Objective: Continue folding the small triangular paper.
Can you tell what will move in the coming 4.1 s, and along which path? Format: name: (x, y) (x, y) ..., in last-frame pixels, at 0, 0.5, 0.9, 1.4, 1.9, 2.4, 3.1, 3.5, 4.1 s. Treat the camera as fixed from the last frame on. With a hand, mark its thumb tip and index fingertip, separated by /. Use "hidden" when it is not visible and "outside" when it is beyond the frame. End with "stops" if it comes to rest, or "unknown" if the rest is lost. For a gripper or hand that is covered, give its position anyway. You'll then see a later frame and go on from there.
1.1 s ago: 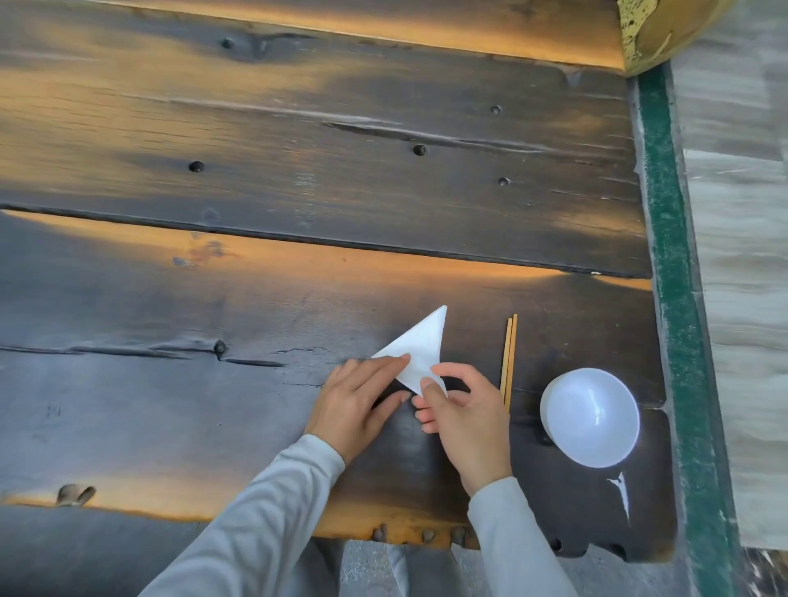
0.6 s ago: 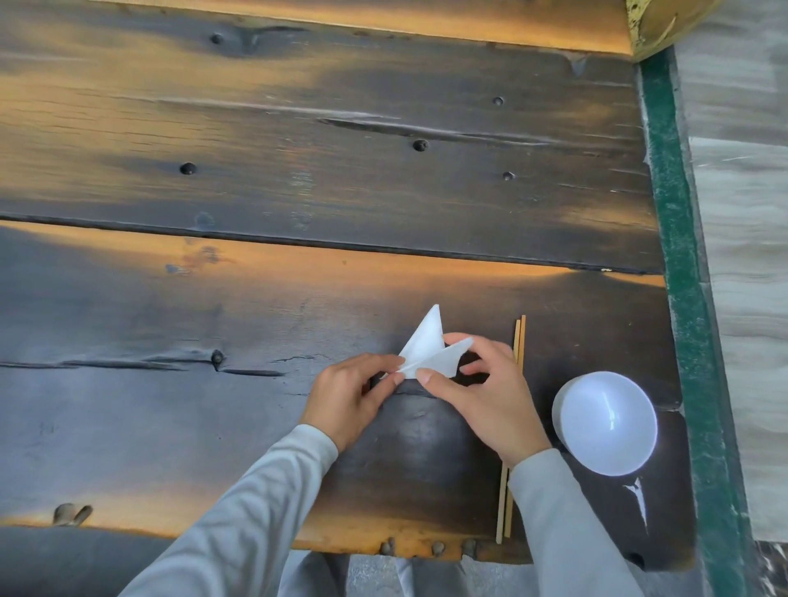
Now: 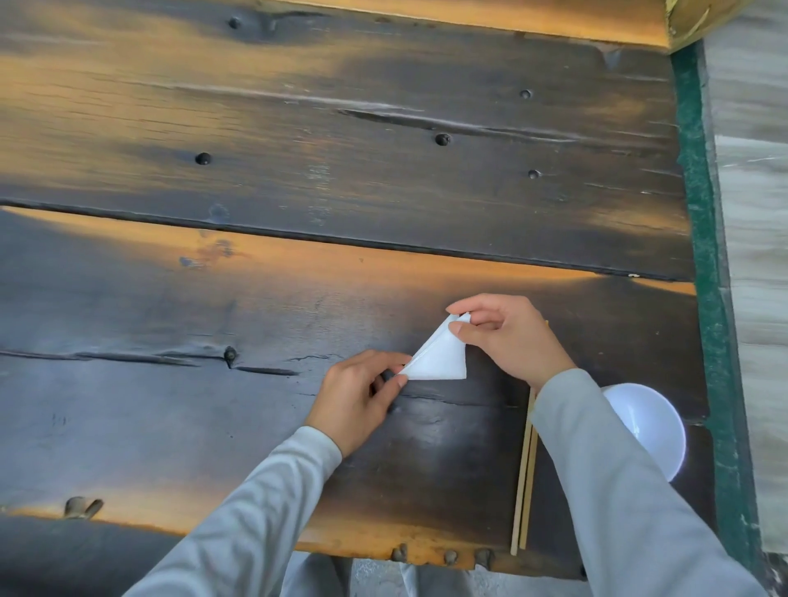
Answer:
left hand: (399, 378)/(411, 364) (399, 373)/(408, 368) (399, 379)/(404, 371) (399, 382)/(402, 370) (404, 387)/(371, 367) (403, 388)/(371, 364) (402, 389)/(370, 365) (396, 389)/(370, 358) (413, 380)/(451, 335)
right hand: (452, 322)/(448, 311) (449, 318)/(453, 313) (451, 316)/(455, 309) (449, 316)/(455, 309) (447, 317)/(458, 308) (448, 311)/(463, 301) (458, 322)/(469, 305) stops

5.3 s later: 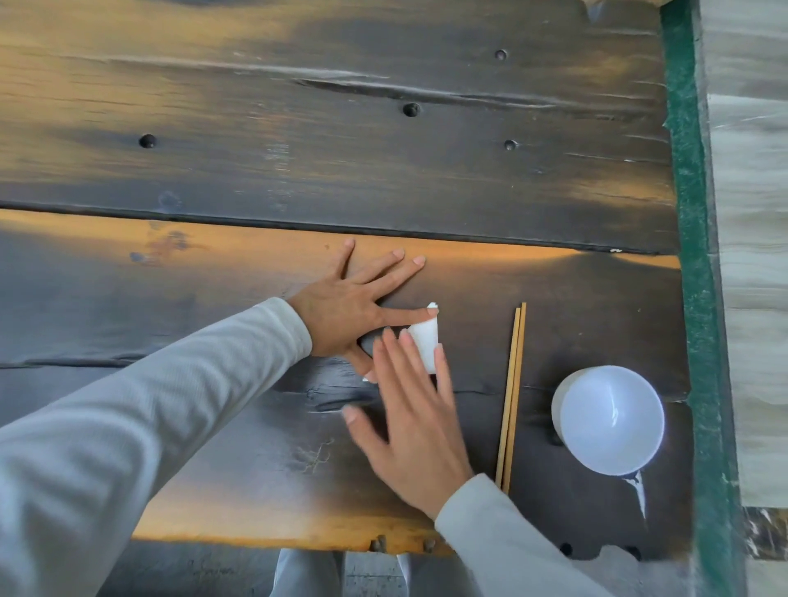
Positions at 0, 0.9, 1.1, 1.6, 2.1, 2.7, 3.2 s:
white folded triangular paper: (420, 346) (417, 350) (413, 351) (417, 349) (423, 363) (454, 405) (456, 406)
left hand: (375, 368)/(434, 304) (379, 377)/(434, 304) (378, 375)/(434, 303) (379, 375)/(435, 303) (390, 388)/(451, 317) (418, 427)/(485, 354) (422, 436)/(478, 348)
right hand: (353, 401)/(378, 343) (348, 425)/(391, 358) (383, 424)/(426, 360) (351, 427)/(397, 362) (384, 440)/(435, 377) (415, 489)/(462, 425) (420, 481)/(466, 424)

